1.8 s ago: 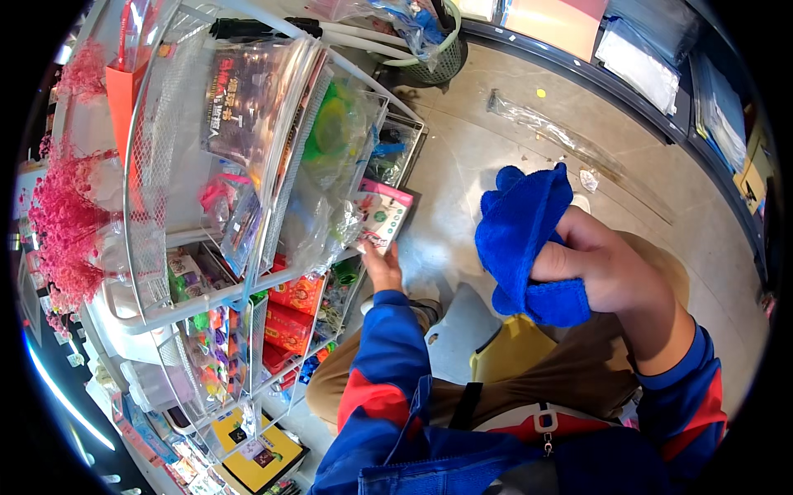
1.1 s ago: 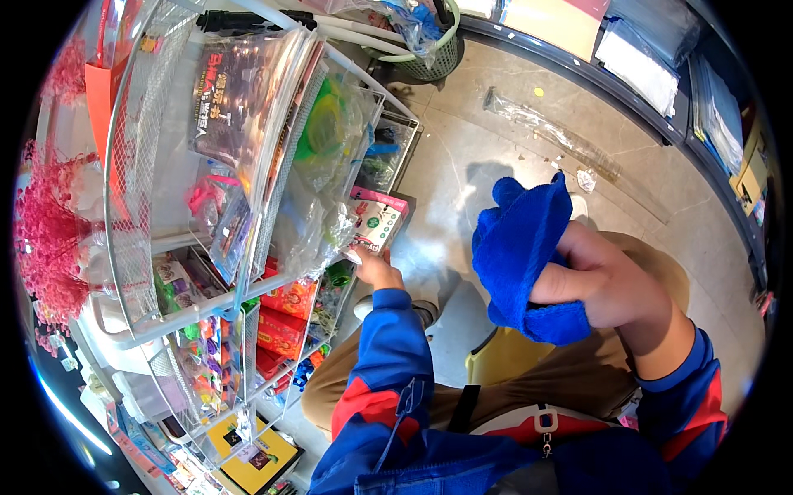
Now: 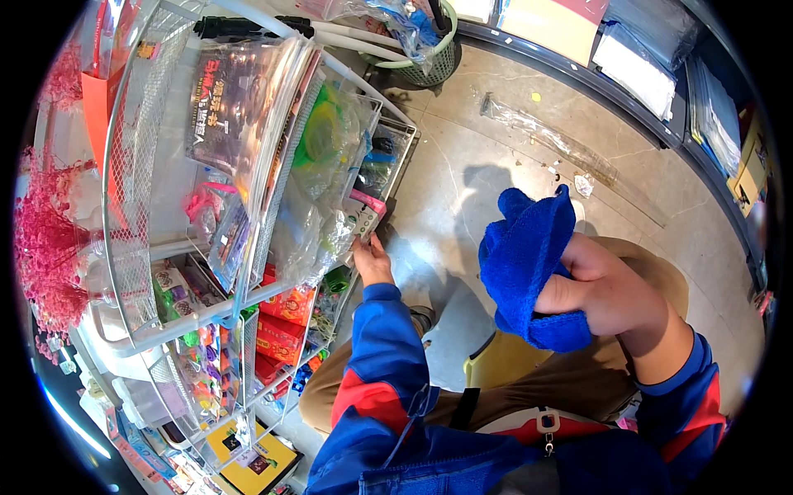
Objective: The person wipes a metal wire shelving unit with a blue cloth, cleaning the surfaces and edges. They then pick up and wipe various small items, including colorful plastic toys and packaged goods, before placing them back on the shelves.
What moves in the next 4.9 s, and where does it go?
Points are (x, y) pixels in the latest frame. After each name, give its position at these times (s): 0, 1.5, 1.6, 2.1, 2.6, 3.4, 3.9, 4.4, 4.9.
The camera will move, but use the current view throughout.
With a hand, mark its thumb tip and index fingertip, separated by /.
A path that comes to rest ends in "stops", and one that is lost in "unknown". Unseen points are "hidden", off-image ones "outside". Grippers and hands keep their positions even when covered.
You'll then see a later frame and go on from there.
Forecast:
blue cloth: (527, 262) (415, 304) (401, 312) (372, 326) (376, 312) (378, 310) (379, 303) (399, 282) (407, 255)
orange-red toy box: hidden hidden hidden hidden hidden hidden hidden (139, 473) (134, 443)
blue and black item in clear bag: (378, 161) (378, 161) (378, 161) hidden hidden (384, 130) (389, 148) stops
left hand: (352, 236)/(359, 232) (395, 280)/(403, 272) (392, 294)/(402, 291) (374, 351)/(367, 341) (374, 351)/(369, 337) (386, 333)/(376, 320) (385, 320)/(366, 290) (281, 386)/(257, 376) (147, 472)/(161, 460)
right hand: (519, 291)/(501, 286) (421, 325)/(422, 306) (419, 264)/(428, 255) (369, 151)/(376, 136) (376, 145)/(378, 139) (390, 141)/(414, 127) (389, 234)/(395, 245) (365, 254)/(378, 243) (371, 216)/(383, 217)

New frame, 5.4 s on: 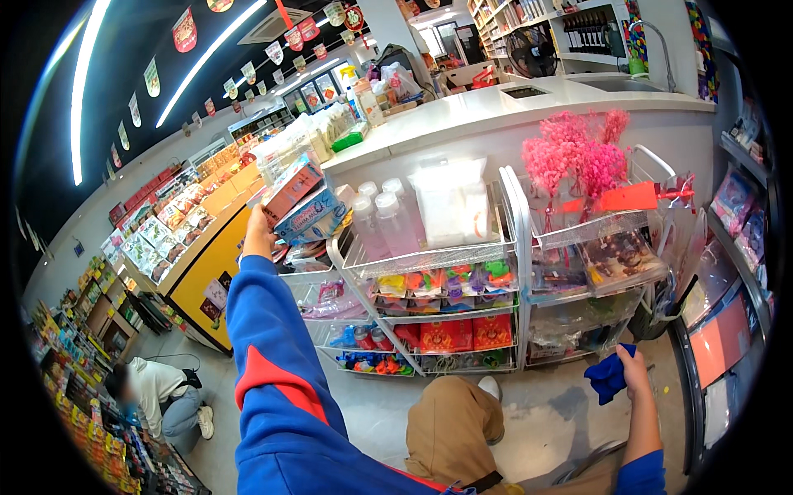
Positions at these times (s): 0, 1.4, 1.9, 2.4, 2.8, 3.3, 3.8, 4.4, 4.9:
blue cloth: (607, 375) (660, 367) (657, 371) (625, 376) (618, 383) (627, 379) (669, 374) (667, 376) (661, 377)
orange-red toy box: (291, 188) (562, 357) (555, 349) (557, 350) (558, 351) (560, 352) (560, 352) hidden hidden
blue toy box with green and yellow figure: (310, 215) (310, 215) (310, 215) (310, 215) (304, 205) (363, 195) (572, 396) (563, 372) (553, 360)
left hand: (264, 201)/(276, 209) (535, 364)/(538, 370) (534, 354)/(535, 353) (521, 332)/(521, 324) (268, 200)/(268, 218) (328, 239)/(341, 235) (537, 402)/(538, 406) (539, 383)/(539, 383) (533, 364)/(537, 371)
right hand: (620, 347)/(617, 351) (670, 351)/(666, 355) (664, 356)/(660, 363) (626, 363)/(635, 358) (621, 364)/(630, 361) (628, 364)/(637, 361) (679, 354)/(682, 361) (675, 359)/(676, 369) (667, 362)/(669, 369)

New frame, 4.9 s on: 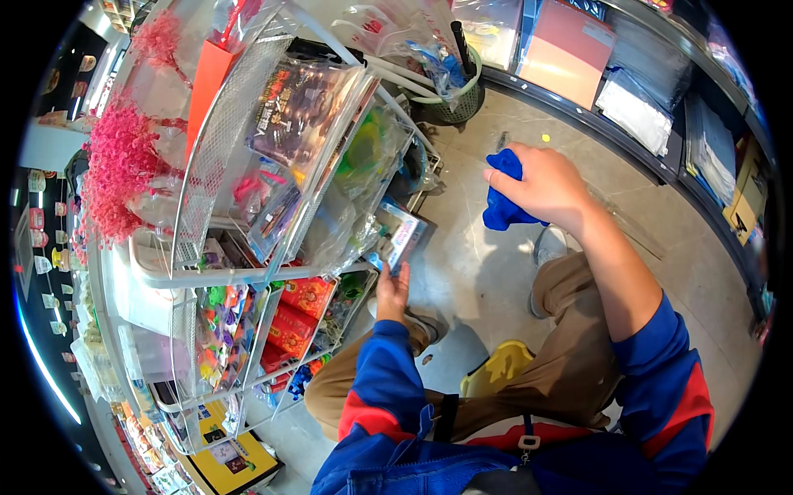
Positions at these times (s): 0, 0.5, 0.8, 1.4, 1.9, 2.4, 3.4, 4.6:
blue cloth: (504, 196) (505, 196) (504, 200) (472, 209) (453, 242) (476, 223) (468, 236) (471, 228)
blue toy box with green and yellow figure: (395, 238) (386, 225) (387, 217) hidden hidden hidden hidden hidden
blue toy box with orange figure: hidden hidden hidden hidden (139, 408) (144, 382) (128, 408) (396, 249)
left hand: (382, 263)/(394, 261) (379, 241)/(400, 244) (370, 233)/(380, 227) (418, 272)/(417, 274) (175, 387)/(178, 387) (147, 402)/(161, 398) (157, 435)/(151, 422) (395, 273)/(378, 255)
right hand: (492, 176)/(510, 170) (493, 179)/(513, 175) (491, 185)/(513, 181) (454, 196)/(475, 177) (426, 224)/(441, 204) (451, 204)/(465, 186) (443, 217)/(458, 198) (457, 218)/(474, 197)

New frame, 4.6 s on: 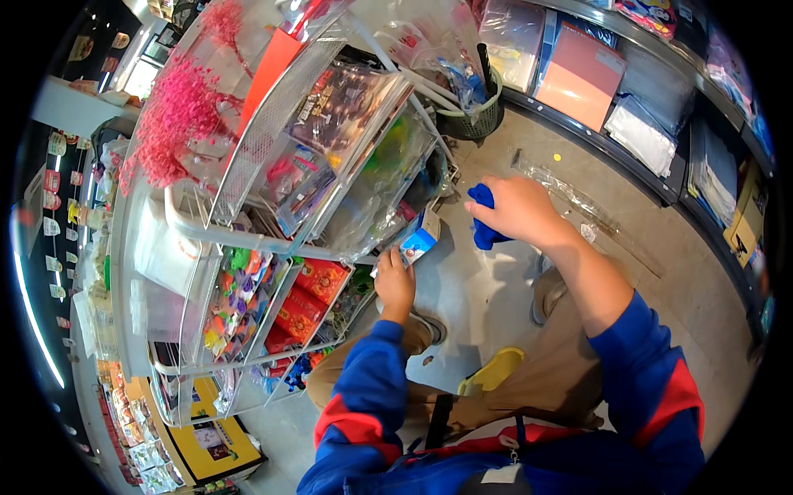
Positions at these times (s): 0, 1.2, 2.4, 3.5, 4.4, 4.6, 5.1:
blue cloth: (484, 218) (508, 222) (503, 225) (491, 225) (498, 228) (497, 229) (505, 230)
blue toy box with orange figure: (414, 239) (407, 214) (405, 221) (412, 236) (413, 226) (415, 221) (431, 194)
left hand: (410, 266)/(396, 246) (414, 248)/(398, 222) (401, 256)/(381, 242) (406, 275)/(413, 273) (398, 258)/(404, 257) (397, 252)/(406, 251) (416, 225)/(427, 224)
right hand: (473, 206)/(489, 193) (499, 214)/(516, 204) (496, 218)/(514, 210) (488, 227)/(503, 213) (497, 229)/(510, 215) (497, 228)/(510, 215) (501, 228)/(517, 217)

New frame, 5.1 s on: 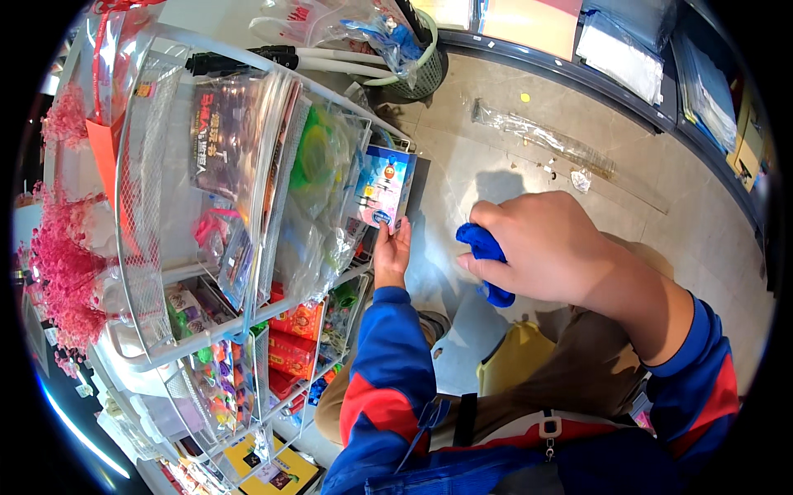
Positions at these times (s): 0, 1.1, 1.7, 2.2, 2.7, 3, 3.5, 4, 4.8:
blue cloth: (486, 260) (471, 263) (481, 254) (482, 255) (483, 255) (486, 254) (484, 258) (481, 255) (399, 353)
blue toy box with orange figure: (384, 187) (382, 239) (362, 228) (371, 238) (364, 217) stops
left hand: (380, 222)/(391, 217) (366, 273)/(383, 269) (353, 250)/(363, 241) (350, 263)/(365, 258) (344, 252)/(350, 245) (352, 241)/(358, 237) (352, 238)/(359, 238) (364, 245)/(369, 252) (428, 347)/(404, 333)
right hand: (479, 260)/(499, 234) (457, 263)/(479, 231) (467, 256)/(486, 223) (469, 256)/(487, 221) (470, 257)/(490, 223) (474, 255)/(493, 224) (472, 256)/(493, 231) (467, 254)/(489, 224) (383, 370)/(392, 341)

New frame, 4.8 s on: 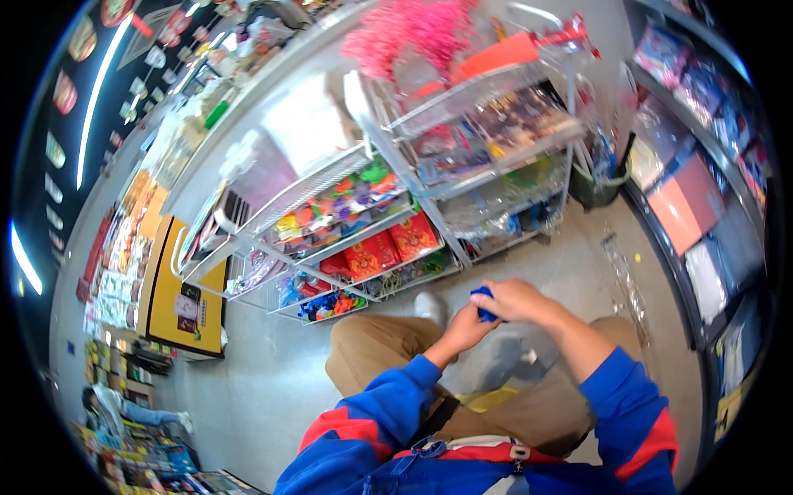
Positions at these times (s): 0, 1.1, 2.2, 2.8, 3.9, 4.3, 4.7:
blue cloth: (484, 304) (419, 318) (419, 300) (416, 333) (385, 324) (392, 327) (392, 327)
left hand: (501, 318)/(490, 301) (400, 317)/(403, 308) (391, 290)/(392, 280) (406, 333)/(411, 326) (381, 343)/(384, 336) (387, 345)/(390, 338) (387, 345)/(390, 338)
right hand: (480, 298)/(492, 292) (408, 289)/(412, 302) (389, 314)/(381, 300) (402, 332)/(405, 333) (499, 252)/(497, 245) (497, 251)/(497, 238) (488, 249)/(483, 237)

